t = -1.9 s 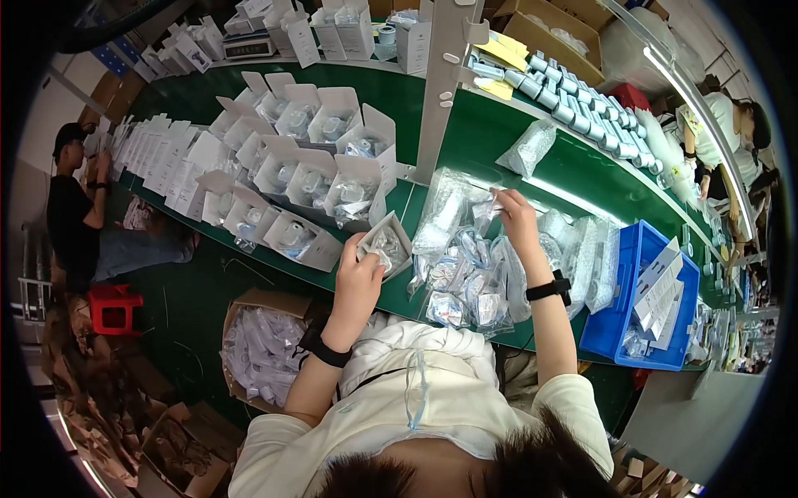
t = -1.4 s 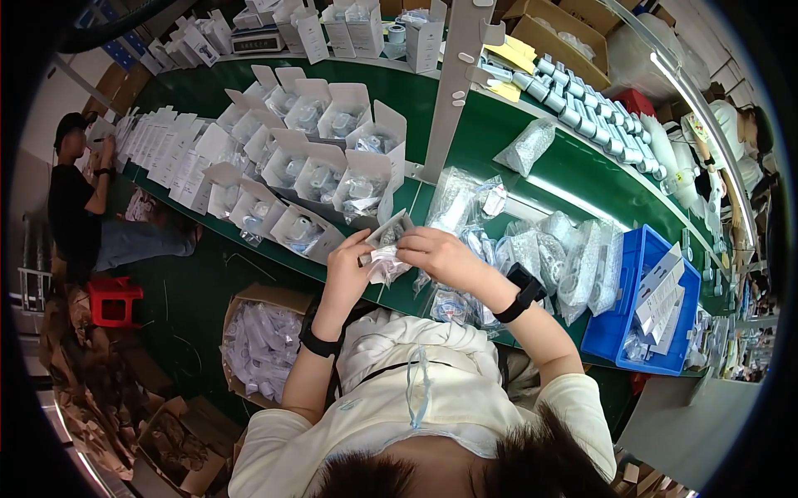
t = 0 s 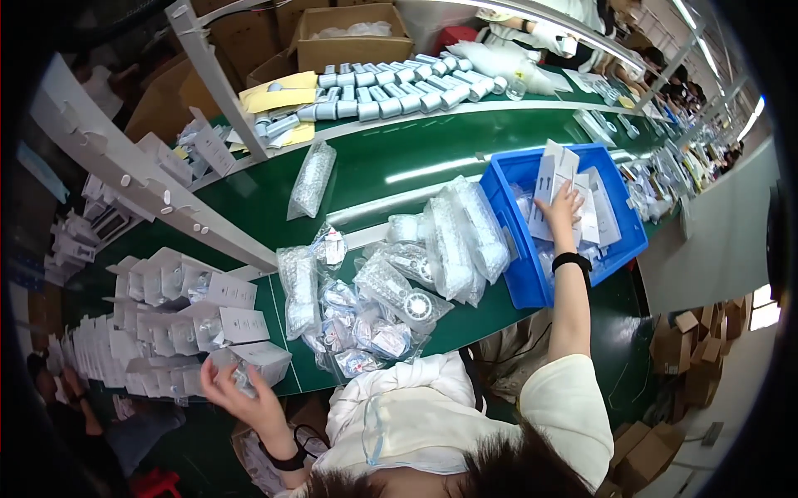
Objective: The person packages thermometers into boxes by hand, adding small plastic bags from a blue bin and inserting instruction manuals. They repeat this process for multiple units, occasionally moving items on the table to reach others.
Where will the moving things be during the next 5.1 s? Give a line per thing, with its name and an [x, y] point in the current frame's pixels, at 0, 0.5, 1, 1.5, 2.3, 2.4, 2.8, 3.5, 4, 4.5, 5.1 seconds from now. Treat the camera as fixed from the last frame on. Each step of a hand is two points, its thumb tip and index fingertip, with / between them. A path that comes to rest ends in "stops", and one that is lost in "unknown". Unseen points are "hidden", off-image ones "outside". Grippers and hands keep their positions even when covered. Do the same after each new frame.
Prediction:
open white carton: [552, 187] [316, 262] [273, 302] [288, 287] [278, 278] [304, 305] [339, 313] [320, 322] [333, 315] [341, 302] [347, 298]
bubble-wrapped device: [312, 179] [312, 179] [292, 193] [320, 198] [275, 305] [301, 319] [332, 324] [316, 332] [326, 323] [328, 305] [336, 298]
pair of filled white cartons: [206, 286] [206, 286] [206, 286] [206, 286] [206, 286] [206, 286] [206, 286] [200, 286] [195, 271] [180, 250] [172, 222]
left hand: [248, 372]/[234, 367] [357, 307]/[272, 274] [306, 334]/[250, 310] [317, 323]/[268, 294] [321, 309]/[266, 309] [338, 330]/[285, 326] [238, 400]/[209, 353] [187, 270]/[191, 263] [188, 251]/[181, 248] [174, 210]/[175, 203] [156, 210]/[149, 197]
right hand: [538, 201]/[570, 179] [389, 287]/[382, 243] [288, 189]/[306, 159] [326, 181]/[326, 144] [302, 318]/[290, 261] [336, 322]/[329, 233] [356, 338]/[342, 279] [340, 350]/[327, 292] [350, 336]/[343, 281] [351, 321]/[351, 273] [356, 310]/[359, 273]

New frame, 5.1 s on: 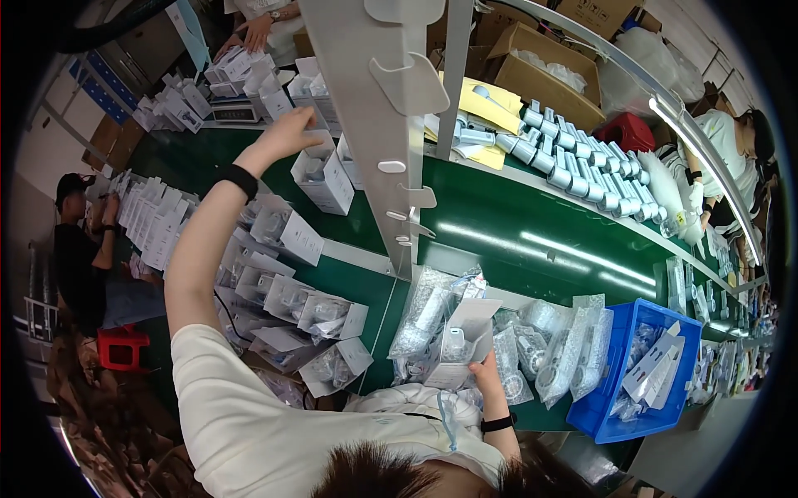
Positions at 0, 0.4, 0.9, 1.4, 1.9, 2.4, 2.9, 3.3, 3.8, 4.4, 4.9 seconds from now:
pair of filled white cartons: [335, 171] [205, 220] stops
pair of filled white cartons: [284, 228] [278, 225] [298, 224] [356, 191] [333, 185] stops
pair of filled white cartons: hidden [231, 193] [231, 193] [231, 193] [245, 205] [326, 225] [418, 193] [371, 207] stops
pair of filled white cartons: [314, 309] [314, 309] [314, 309] [314, 309] [314, 309] [314, 309] [314, 309] [314, 309] [316, 301] [348, 247] [342, 211]
left hand: [321, 145]/[318, 125] [260, 204]/[269, 191] [286, 195]/[289, 193] [371, 155]/[382, 139] [222, 178]/[231, 169] [289, 183]/[291, 178] [395, 149]/[403, 143] [320, 248]/[335, 223] [307, 282]/[314, 277] [342, 215]/[341, 212] [360, 164]/[366, 155]
right hand: [470, 366]/[480, 326] [472, 365]/[482, 328] [478, 361]/[482, 332] [479, 360]/[482, 331] [488, 351]/[489, 327] [480, 350]/[483, 324] [452, 374]/[472, 322] stops

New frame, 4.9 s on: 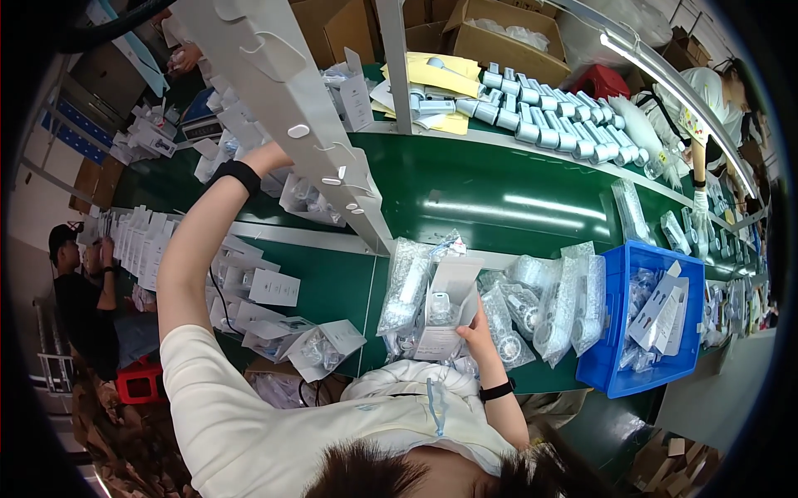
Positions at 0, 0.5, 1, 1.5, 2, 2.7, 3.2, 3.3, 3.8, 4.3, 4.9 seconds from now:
open white carton: [325, 350] [325, 350] [325, 350] [325, 350] [312, 264] [310, 244] [310, 244] [310, 244] [310, 244] [310, 244] [302, 241]
open white carton: [449, 309] [451, 308] [430, 326] [355, 420] [328, 407] [351, 329] [342, 328] [338, 328] [343, 333] [338, 332] [415, 270]
bubble-wrapped device: [440, 306] [443, 307] [421, 326] [355, 419] [330, 408] [353, 330] hidden hidden hidden hidden hidden
pair of filled white cartons: [312, 199] [379, 147] [358, 138] stops
small plastic accessory bag: [451, 245] [451, 245] [451, 245] [451, 245] [451, 245] [461, 252] [341, 351] [339, 352] [345, 344] [344, 335] [426, 261]
left hand: [318, 151]/[324, 142] [367, 121]/[367, 119] [227, 137]/[228, 118] [381, 435]/[329, 412] [358, 423]/[321, 409] [370, 347]/[340, 331] [338, 334]/[332, 334] [335, 334]/[328, 334] [335, 330]/[331, 332] [334, 324]/[329, 323] [335, 249]/[328, 234]
right hand: [457, 328]/[469, 285] [459, 329]/[470, 287] [429, 362]/[453, 302] [395, 372]/[387, 296] [324, 291]/[331, 234] [466, 257]/[464, 238] [357, 359]/[350, 348] [353, 362]/[346, 348] [357, 353]/[357, 345] [371, 349]/[360, 327] [410, 291]/[435, 245]

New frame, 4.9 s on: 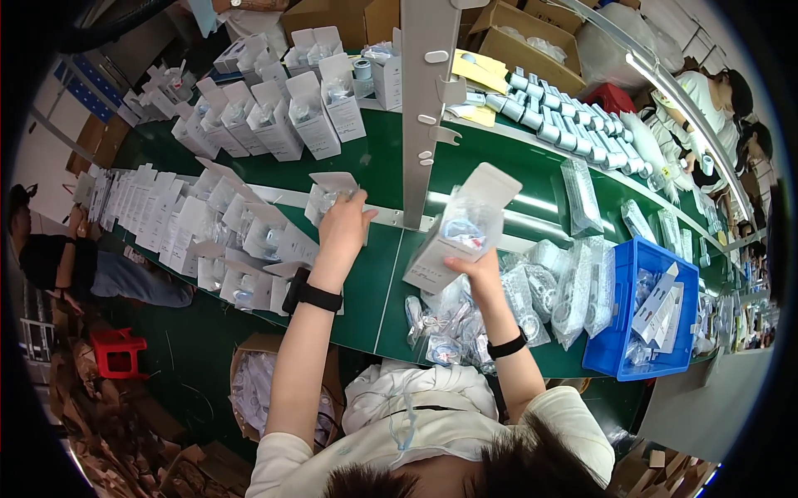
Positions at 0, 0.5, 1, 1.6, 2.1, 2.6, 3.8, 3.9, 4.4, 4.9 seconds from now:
open white carton: [334, 203] [323, 216] [333, 212] stops
open white carton: [459, 237] [463, 146] [435, 140] [435, 140] [435, 140] [435, 140] [435, 140] [435, 140] hidden hidden
small plastic accessory bag: [463, 233] [457, 143] hidden hidden hidden hidden hidden hidden hidden hidden
open white carton: hidden [662, 300] [662, 300] [660, 244] [482, 215] [486, 253] [480, 257] [493, 261] [477, 257] [464, 190]
bubble-wrapped device: [581, 197] [581, 197] [581, 197] [581, 197] [543, 194] [541, 186] [497, 259] [508, 263] hidden hidden
small plastic accessory bag: hidden hidden hidden hidden hidden hidden [565, 248] [564, 249] [484, 272] [504, 201]
left hand: [370, 214]/[363, 199] [332, 225]/[335, 217] [401, 291]/[398, 261] [584, 284]/[575, 223] [494, 237]/[474, 188] [502, 264]/[477, 220] [483, 289]/[474, 261] [491, 288]/[486, 266] [478, 265]/[468, 266] [480, 179]/[475, 182]
right hand: [446, 261]/[470, 219] [451, 162]/[494, 143] [630, 263]/[656, 258] [639, 287]/[662, 267] [539, 188]/[556, 163] [558, 177]/[579, 168] [564, 255]/[575, 232] [567, 257]/[581, 237] [496, 289]/[496, 280] [517, 233]/[545, 183]

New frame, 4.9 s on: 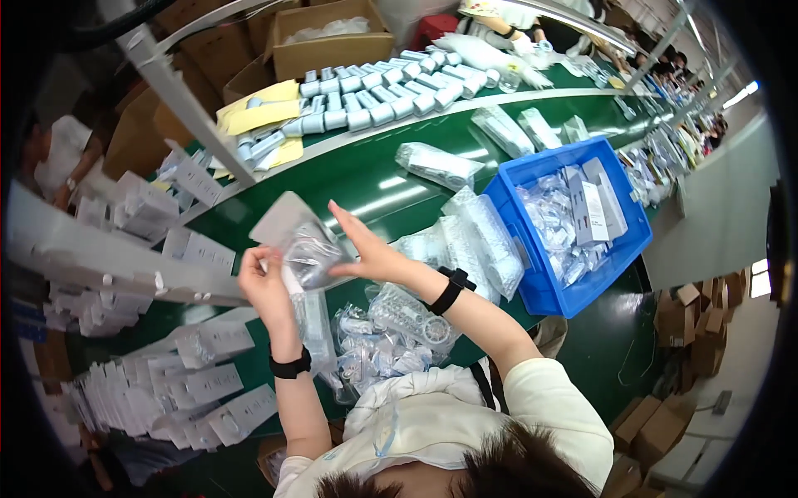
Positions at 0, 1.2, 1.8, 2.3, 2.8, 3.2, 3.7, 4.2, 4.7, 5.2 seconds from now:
open white carton: [299, 243] [233, 234] [233, 234] [233, 234] [233, 234] [233, 234] hidden hidden hidden hidden
open white carton: [589, 208] [316, 261] [327, 263] [331, 265] [300, 293] [312, 320] [258, 315] [261, 313] [324, 272] [319, 268]
bubble-wrapped device: [439, 166] [412, 173] [390, 176] [343, 223] [331, 231] [327, 250] [275, 301] [279, 307] hidden hidden
small plastic accessory bag: hidden hidden hidden hidden hidden hidden hidden [360, 309] [365, 264] [335, 280]
left hand: [277, 250]/[274, 257] [322, 286]/[261, 254] [345, 293]/[313, 273] [355, 302]/[317, 285] [335, 321]/[286, 316] [336, 318]/[287, 313] [299, 327]/[247, 329] [299, 335]/[247, 327] [333, 292]/[330, 289] [317, 281]/[312, 282]
right hand: [340, 274]/[334, 208] [395, 171]/[393, 146] [377, 168]/[385, 129] [335, 221]/[363, 184] [347, 206]/[361, 186] [328, 250]/[349, 205] [323, 271]/[321, 250] [364, 296]/[356, 283] [381, 256]/[378, 240] [357, 305]/[342, 289]

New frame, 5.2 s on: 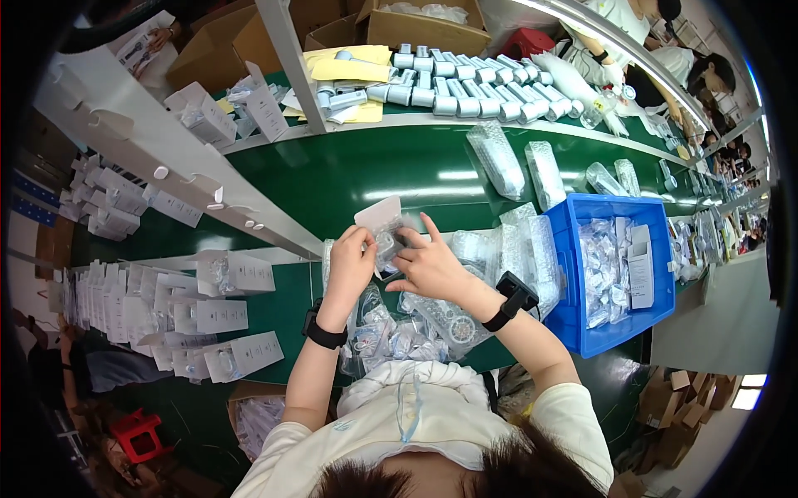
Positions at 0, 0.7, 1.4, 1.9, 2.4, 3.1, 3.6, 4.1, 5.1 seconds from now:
open white carton: [385, 233] [372, 140] [191, 195] stops
open white carton: [641, 266] [641, 266] [637, 258] [427, 217] [387, 235] [379, 260] [350, 254] [370, 270] [356, 265]
bubble-wrapped device: [496, 159] [496, 159] [496, 159] [496, 159] [448, 164] [402, 203] [345, 263] [364, 286] hidden
small plastic accessory bag: hidden hidden hidden hidden hidden hidden hidden [399, 289] [364, 285]
left hand: [372, 244]/[368, 243] [366, 204]/[361, 189] [383, 257]/[385, 249] [446, 284]/[384, 207] [394, 278]/[381, 233] [400, 280]/[369, 258] [370, 287]/[331, 267] [378, 297]/[365, 281] [348, 274]/[345, 271]
right hand: [402, 281]/[394, 260] [379, 179]/[405, 135] [632, 286]/[649, 266] [479, 270]/[467, 216] [449, 170]/[460, 130] [405, 219]/[438, 171] [406, 264]/[411, 246] [412, 281]/[412, 270] [374, 319]/[382, 287]

